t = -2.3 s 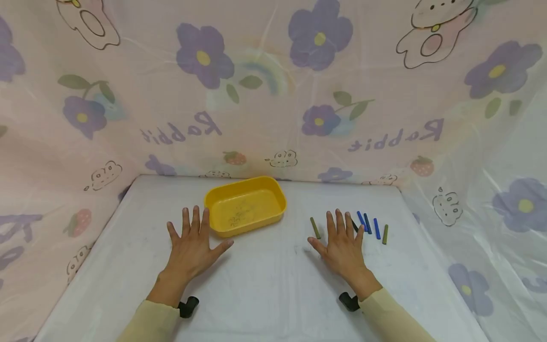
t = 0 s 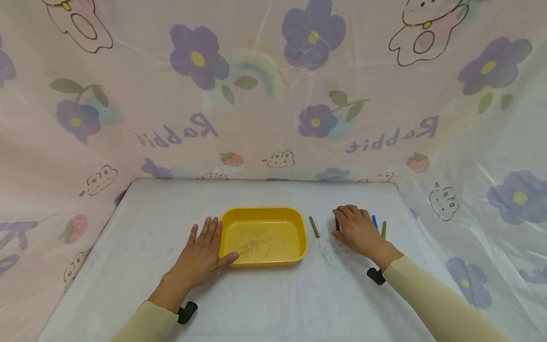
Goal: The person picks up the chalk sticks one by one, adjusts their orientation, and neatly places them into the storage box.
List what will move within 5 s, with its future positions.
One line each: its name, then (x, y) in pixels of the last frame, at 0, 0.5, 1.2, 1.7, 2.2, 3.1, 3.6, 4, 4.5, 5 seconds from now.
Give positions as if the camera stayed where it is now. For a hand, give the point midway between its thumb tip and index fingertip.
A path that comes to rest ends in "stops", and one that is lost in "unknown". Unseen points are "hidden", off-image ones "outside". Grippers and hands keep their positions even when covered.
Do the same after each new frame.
olive green chalk stick: (315, 227) (315, 227) (312, 225) (311, 209) (267, 228) (250, 240) (246, 239) stops
right hand: (336, 224) (319, 226) (316, 228) (314, 215) (274, 233) (255, 245) (250, 247) stops

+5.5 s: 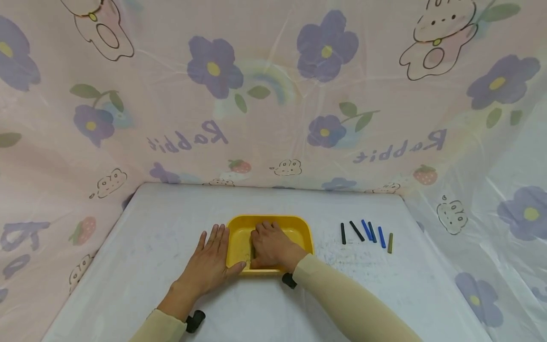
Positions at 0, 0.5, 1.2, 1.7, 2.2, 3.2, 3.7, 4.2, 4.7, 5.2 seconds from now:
black chalk stick: (343, 233) (343, 233) (343, 233) (343, 233) (344, 231) (335, 225) (324, 218) (285, 227) (266, 240) (260, 245)
right hand: (256, 255) (255, 253) (319, 225) (354, 232) (348, 233) (340, 227) (329, 222) (290, 230) (270, 244) (264, 250)

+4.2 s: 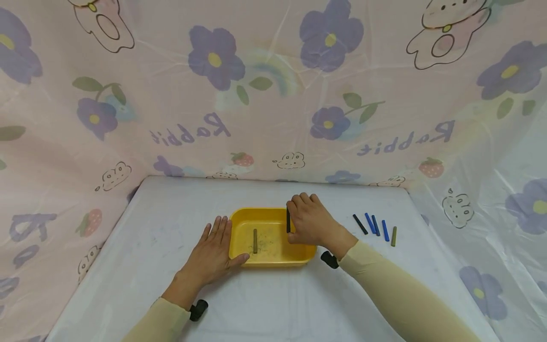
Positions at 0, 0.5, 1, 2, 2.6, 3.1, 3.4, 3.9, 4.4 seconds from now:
black chalk stick: (288, 220) (269, 233) (263, 239) (258, 242) stops
right hand: (293, 223) (273, 238) (267, 243) (262, 247) (275, 233) (351, 211) (367, 222) (365, 225) (359, 222)

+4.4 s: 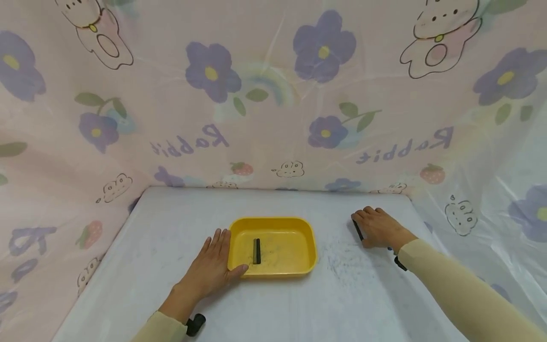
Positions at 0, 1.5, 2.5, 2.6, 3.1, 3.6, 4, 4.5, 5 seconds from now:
black chalk stick: (358, 230) (278, 239) (263, 249) stops
right hand: (360, 229) (284, 243) (267, 253) (267, 254) (266, 255) (265, 255) (264, 254) (266, 251) (304, 229)

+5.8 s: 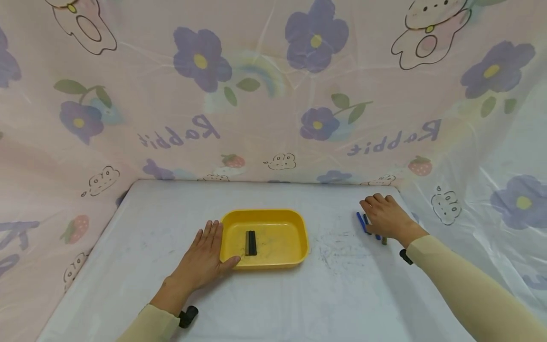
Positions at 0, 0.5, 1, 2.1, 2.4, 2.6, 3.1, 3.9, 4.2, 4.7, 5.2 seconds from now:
bright blue chalk stick: (362, 222) (362, 222) (362, 221) (350, 217) (336, 213) (323, 212) (285, 223) (262, 241) (259, 242) stops
right hand: (368, 216) (368, 223) (366, 223) (354, 220) (342, 218) (329, 218) (291, 227) (265, 247) (262, 248) stops

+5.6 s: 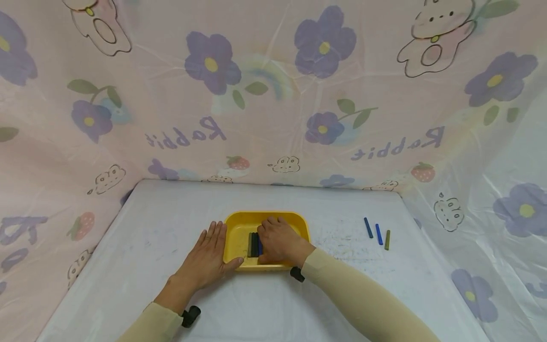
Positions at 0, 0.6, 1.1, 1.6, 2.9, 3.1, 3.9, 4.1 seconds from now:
dark blue chalk stick: (368, 228) (368, 228) hidden hidden (369, 226) (369, 226) (356, 218) (351, 216)
right hand: (262, 249) (278, 236) (325, 218) (358, 219) (372, 227) (372, 228) (361, 221) (354, 220)

